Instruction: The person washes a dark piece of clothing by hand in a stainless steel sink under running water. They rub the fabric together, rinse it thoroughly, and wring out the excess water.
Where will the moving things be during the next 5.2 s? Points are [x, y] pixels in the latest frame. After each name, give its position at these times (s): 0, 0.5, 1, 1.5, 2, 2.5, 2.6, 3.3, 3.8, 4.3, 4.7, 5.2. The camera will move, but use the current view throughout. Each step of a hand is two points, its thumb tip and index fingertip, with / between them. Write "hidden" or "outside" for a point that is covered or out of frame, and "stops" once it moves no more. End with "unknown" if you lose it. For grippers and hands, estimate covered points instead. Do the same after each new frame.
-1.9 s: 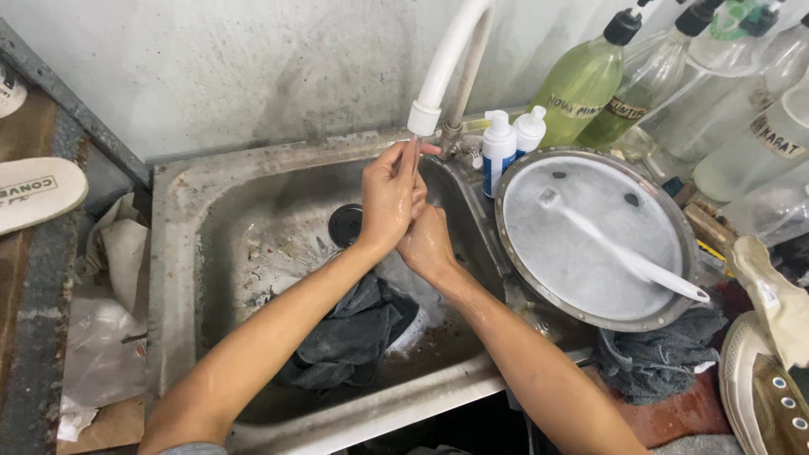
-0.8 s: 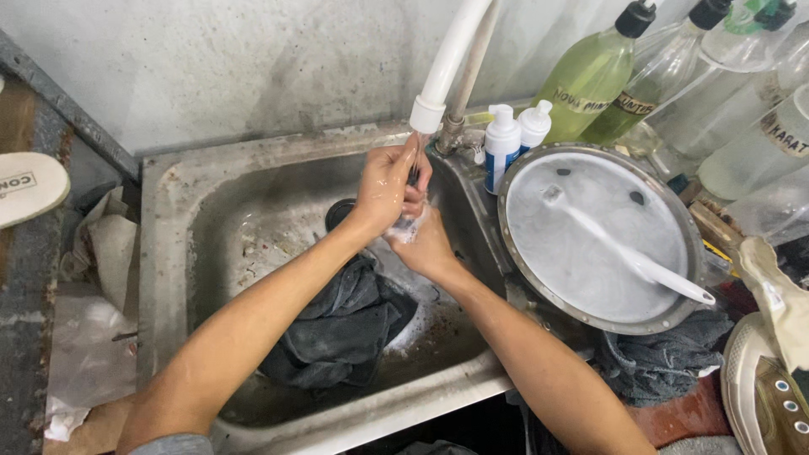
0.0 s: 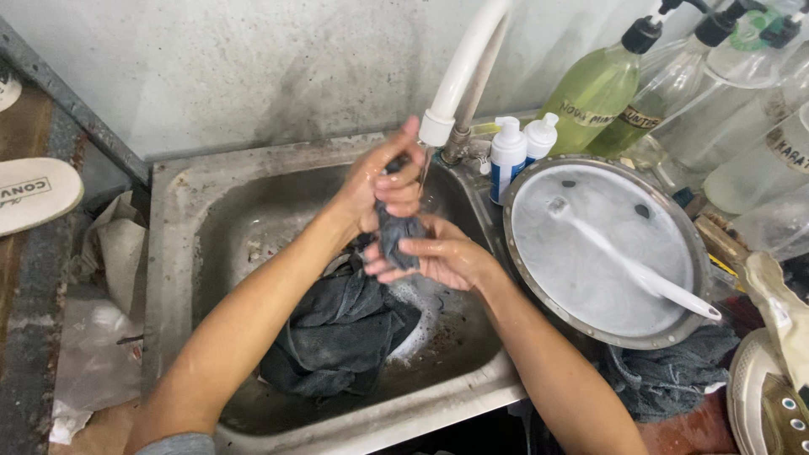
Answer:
dark gray cloth: [398, 225] [416, 228] [407, 229] [411, 243] [422, 214] [401, 245] [406, 243] hidden hidden [414, 215] [406, 228] [408, 244]
left hand: [406, 124]/[419, 165] [418, 132]/[416, 187] [405, 132]/[404, 189] [462, 165]/[427, 217] [407, 157]/[432, 214] [432, 155]/[462, 187] [447, 167]/[476, 204] [418, 146]/[423, 209] [412, 160]/[422, 222] [398, 148]/[411, 191] [416, 137]/[409, 197] [444, 162]/[431, 218]
right hand: [398, 250]/[377, 230] [386, 250]/[406, 234] [381, 253]/[395, 231] [387, 252]/[385, 250] [399, 232]/[414, 221] [398, 267]/[375, 252] [391, 269]/[382, 269] [395, 233]/[406, 243] [387, 242]/[401, 249] [392, 232]/[415, 203] [376, 264]/[400, 225] [387, 258]/[395, 252]

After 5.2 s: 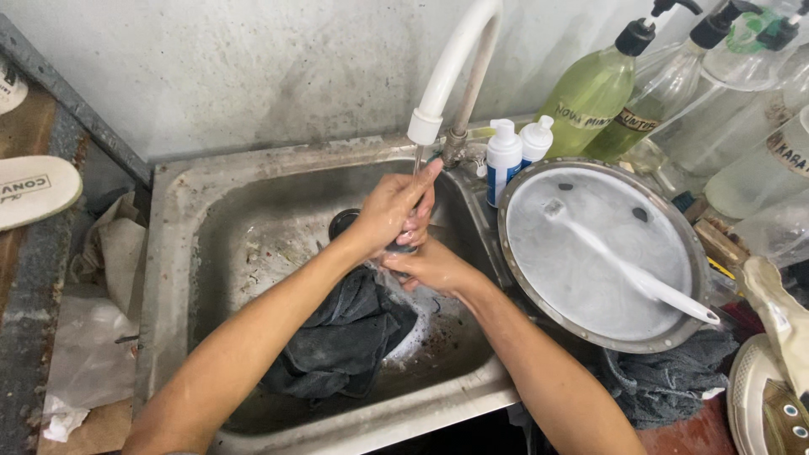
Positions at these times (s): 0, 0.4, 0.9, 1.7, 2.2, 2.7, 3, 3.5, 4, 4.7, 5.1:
dark gray cloth: [401, 244] [413, 219] [394, 224] [409, 238] [411, 219] [387, 237] [390, 255] [403, 247] [421, 217] [398, 248] [403, 237]
left hand: [435, 162]/[423, 218] [409, 153]/[420, 204] [407, 153]/[393, 157] [423, 164]/[441, 181] [420, 166]/[428, 177] [406, 142]/[401, 183] [445, 197]/[468, 186] [441, 183]/[456, 178] [420, 168]/[440, 194] [431, 183]/[442, 215] [418, 154]/[413, 208]
right hand: [381, 258]/[389, 253] [388, 240]/[402, 237] [399, 234]/[390, 202] [383, 233]/[388, 235] [377, 244]/[393, 241] [378, 251]/[368, 232] [369, 274]/[376, 277] [371, 254]/[385, 252] [397, 230]/[410, 232] [375, 275]/[369, 284] [372, 255]/[394, 263]

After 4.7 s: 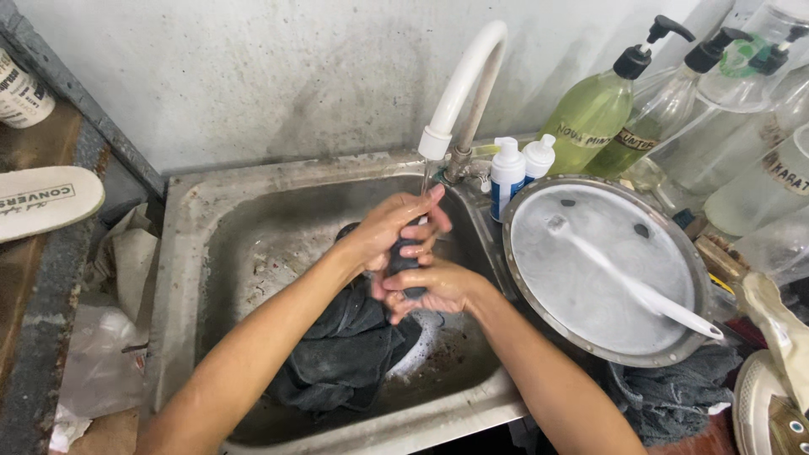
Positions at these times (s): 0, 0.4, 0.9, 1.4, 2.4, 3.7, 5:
dark gray cloth: [406, 257] [409, 247] [400, 253] [397, 263] [400, 235] [393, 241] [405, 248]
left hand: [438, 194]/[449, 225] [426, 166]/[420, 218] [418, 169]/[409, 219] [440, 181]/[414, 230] [389, 148]/[393, 209] [358, 163]/[385, 211] [381, 253]/[383, 239]
right hand: [383, 283]/[376, 292] [378, 264]/[400, 273] [375, 272]/[381, 254] [379, 283]/[382, 279] [373, 262]/[387, 224] [412, 201]/[398, 242] [392, 270]/[410, 275]

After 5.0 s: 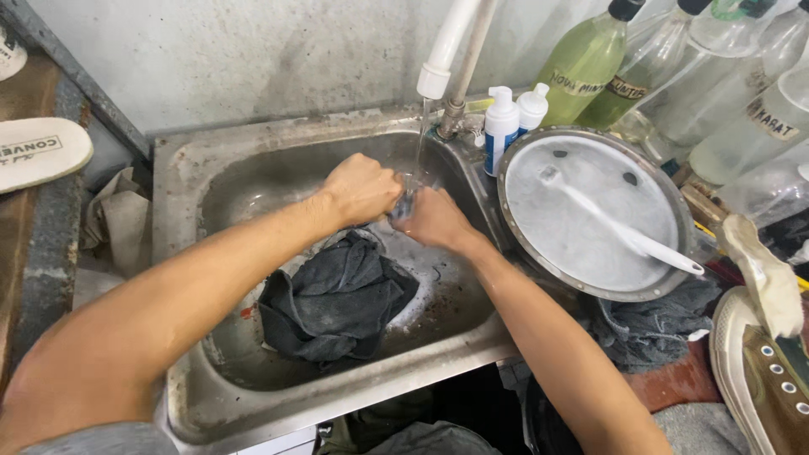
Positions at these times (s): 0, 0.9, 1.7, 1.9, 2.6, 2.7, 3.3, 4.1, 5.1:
dark gray cloth: [404, 202] [397, 202] [401, 201] [404, 194] [393, 194] [400, 192] [400, 196] [416, 189] [405, 201]
left hand: [381, 209]/[382, 195] [364, 192]/[385, 180] [386, 224]/[382, 226] [410, 222]/[390, 229] [368, 197]/[384, 177] [375, 195]/[396, 168] [399, 220]/[380, 221] [387, 204]/[394, 188] [386, 214]/[382, 217]
right hand: [393, 224]/[410, 229] [396, 204]/[410, 194] [412, 214]/[417, 205] [419, 186]/[418, 180] [395, 210]/[416, 190] [373, 218]/[393, 191] [412, 205]/[410, 190] [406, 219]/[422, 179] [416, 214]/[420, 217]

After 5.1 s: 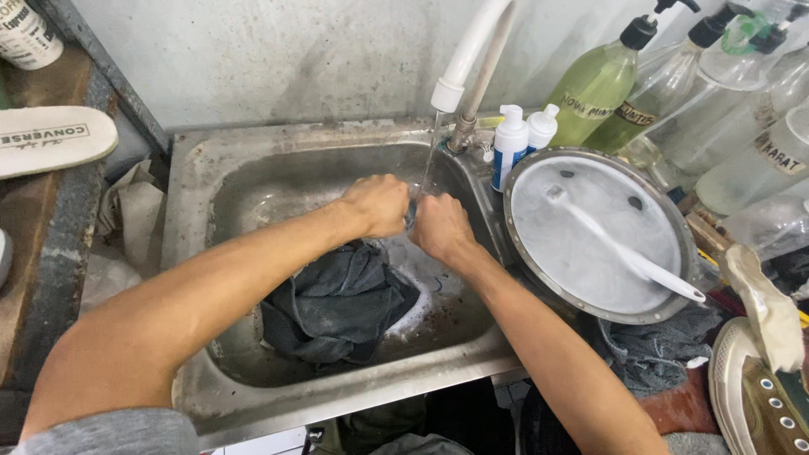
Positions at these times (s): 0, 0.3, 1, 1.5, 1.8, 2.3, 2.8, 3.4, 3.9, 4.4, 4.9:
dark gray cloth: [411, 210] [406, 203] [407, 213] [416, 221] [414, 200] [416, 190] [438, 160] [411, 154] [411, 141] [425, 138] [404, 148]
left hand: [391, 222]/[388, 224] [399, 219]/[393, 222] [382, 211]/[401, 196] [399, 202]/[397, 205] [395, 216]/[392, 219] [415, 209]/[401, 194] [404, 159]/[410, 133] [430, 91]/[433, 94] [385, 31]/[390, 40] [435, 24]/[440, 39] [361, 35]/[378, 53]
right hand: [421, 224]/[424, 227] [412, 201]/[422, 206] [402, 228]/[418, 212] [385, 246]/[398, 237] [430, 222]/[431, 210] [415, 210]/[429, 191] [430, 174]/[424, 191] [465, 172]/[451, 187] [448, 183]/[447, 183] [387, 188]/[421, 145] [423, 192]/[427, 196]

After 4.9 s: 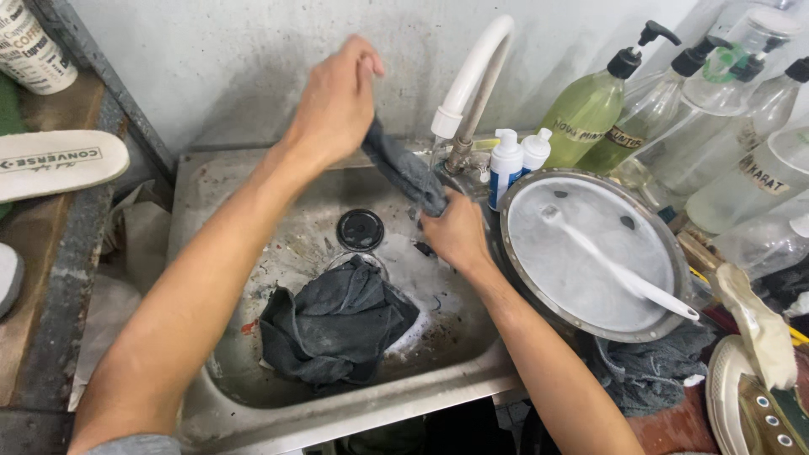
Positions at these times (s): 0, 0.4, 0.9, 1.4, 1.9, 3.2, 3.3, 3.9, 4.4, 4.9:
dark gray cloth: [406, 169] [440, 187] [420, 200] [399, 218] [412, 227] [415, 240] [413, 235] [396, 223] [397, 233] [425, 210]
left hand: [368, 66]/[382, 82] [457, 253]/[435, 172] [402, 221]/[400, 213] [408, 202]/[389, 212] [392, 217]/[406, 210] [406, 215]/[441, 215] [403, 212]/[430, 208] [410, 253]/[408, 259] [390, 214]/[402, 207] [410, 232]/[413, 220]
right hand: [424, 212]/[428, 215] [445, 190]/[439, 178] [418, 200]/[433, 162] [380, 263]/[389, 177] [407, 255]/[412, 257] [397, 246]/[397, 236] [387, 236]/[404, 216] [411, 202]/[411, 182] [383, 251]/[392, 256] [420, 223]/[445, 185]

